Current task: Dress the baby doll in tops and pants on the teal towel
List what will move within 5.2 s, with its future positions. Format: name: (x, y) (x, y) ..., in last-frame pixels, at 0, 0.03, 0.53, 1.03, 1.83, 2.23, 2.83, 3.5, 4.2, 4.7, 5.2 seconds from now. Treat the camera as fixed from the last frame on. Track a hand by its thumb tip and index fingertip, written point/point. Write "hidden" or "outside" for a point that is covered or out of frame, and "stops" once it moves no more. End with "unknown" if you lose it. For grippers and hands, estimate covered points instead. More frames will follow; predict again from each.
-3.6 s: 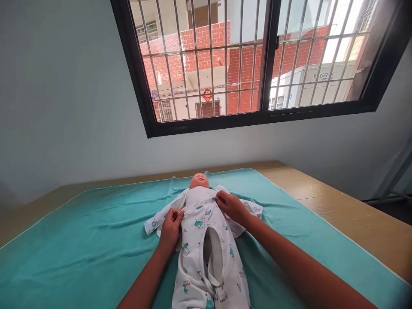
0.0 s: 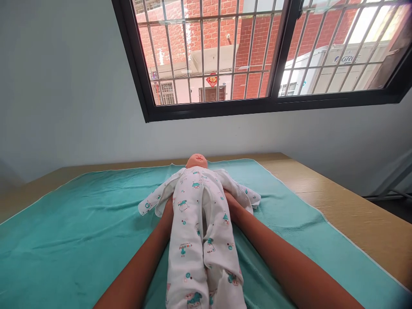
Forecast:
white printed baby pants: (202, 232) (203, 232) (203, 233) (203, 234) (203, 235) (200, 239) (206, 235) (204, 238) (205, 238) (212, 241) (207, 238)

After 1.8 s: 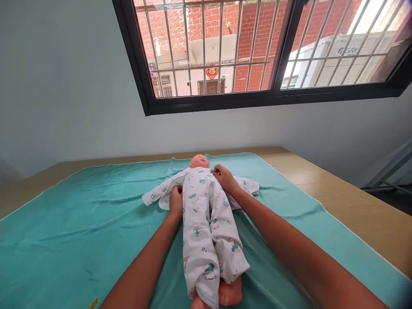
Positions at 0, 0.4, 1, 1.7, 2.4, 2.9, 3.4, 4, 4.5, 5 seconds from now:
white printed baby pants: (207, 225) (206, 228) (215, 225) (213, 227) (214, 228) (222, 230) (216, 227) (214, 225) (214, 223) (217, 226)
left hand: (189, 189)/(186, 188) (193, 194)/(193, 189) outside/(207, 295) (199, 305)/(202, 286) outside (163, 285)/(165, 278) (211, 298)/(200, 274) (191, 287)/(188, 279) (209, 295)/(206, 296) (200, 291)/(199, 269)
right hand: (213, 172)/(214, 173) (232, 267)/(239, 263) (244, 262)/(246, 267) (247, 275)/(239, 278) (251, 269)/(247, 273) (259, 255)/(256, 261) (248, 281)/(246, 285) outside (229, 304)/outside outside

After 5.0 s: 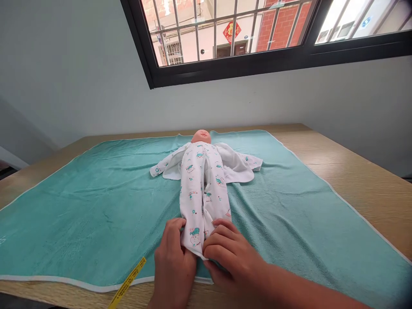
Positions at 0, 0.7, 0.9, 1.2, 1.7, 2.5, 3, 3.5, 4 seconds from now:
white printed baby pants: (204, 191) (202, 194) (203, 190) (202, 186) (204, 192) (202, 195) (203, 199) (203, 197) (202, 194)
left hand: (185, 237)/(186, 223) (168, 253)/(182, 237) (202, 245)/(211, 231) (206, 244)/(207, 229) (215, 244)/(219, 225) (200, 240)/(208, 224) (204, 254)/(209, 230) unknown
right hand: (208, 256)/(206, 262) (210, 244)/(207, 236) (219, 231)/(214, 228) (221, 234)/(217, 233) (219, 250)/(227, 259) (227, 256)/(218, 256) (231, 253)/(228, 258) (228, 284)/(233, 286) (213, 216)/(207, 219)

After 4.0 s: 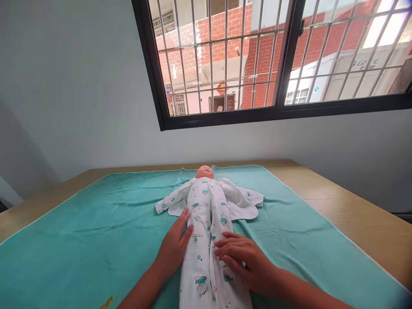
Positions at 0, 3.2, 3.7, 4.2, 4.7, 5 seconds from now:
right hand: (224, 256)/(218, 261) (220, 227)/(212, 217) (225, 224)/(220, 225) (230, 218)/(233, 226) (216, 204)/(212, 201) (193, 216)/(192, 199)

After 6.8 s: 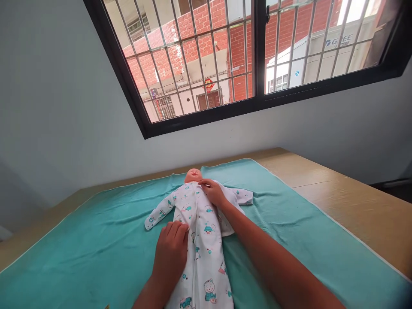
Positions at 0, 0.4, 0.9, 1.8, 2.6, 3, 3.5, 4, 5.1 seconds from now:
white printed baby top: (196, 204) (202, 202) (200, 202) (198, 206) (199, 194) (194, 209) (194, 209) (193, 212) (185, 201)
left hand: (185, 232)/(190, 234) (202, 227)/(204, 230) (217, 231)/(220, 220) (221, 245)/(227, 233) (201, 222)/(198, 220) (210, 234)/(215, 228) (211, 233)/(216, 237) (179, 197)/(181, 196) (183, 210)/(186, 212)
right hand: (204, 184)/(199, 184) (223, 191)/(231, 194) (228, 203)/(238, 202) (224, 205)/(224, 200) (181, 213)/(180, 216) (189, 190)/(188, 188) (190, 190)/(185, 187) (190, 190)/(195, 194) unknown

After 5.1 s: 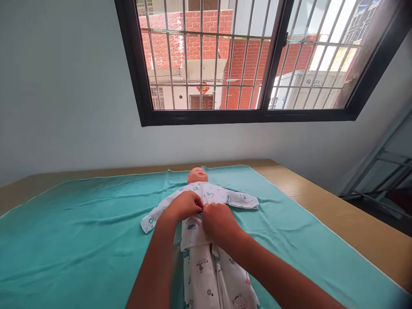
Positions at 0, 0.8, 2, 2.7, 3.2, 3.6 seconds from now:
white printed baby top: (202, 202) (211, 203) (211, 207) (212, 209) (209, 205) (209, 207)
left hand: (200, 212)/(203, 215) (210, 211)/(209, 217) (215, 199)/(213, 202) (213, 198)/(212, 199) (210, 196)/(212, 196) (205, 199)/(212, 197)

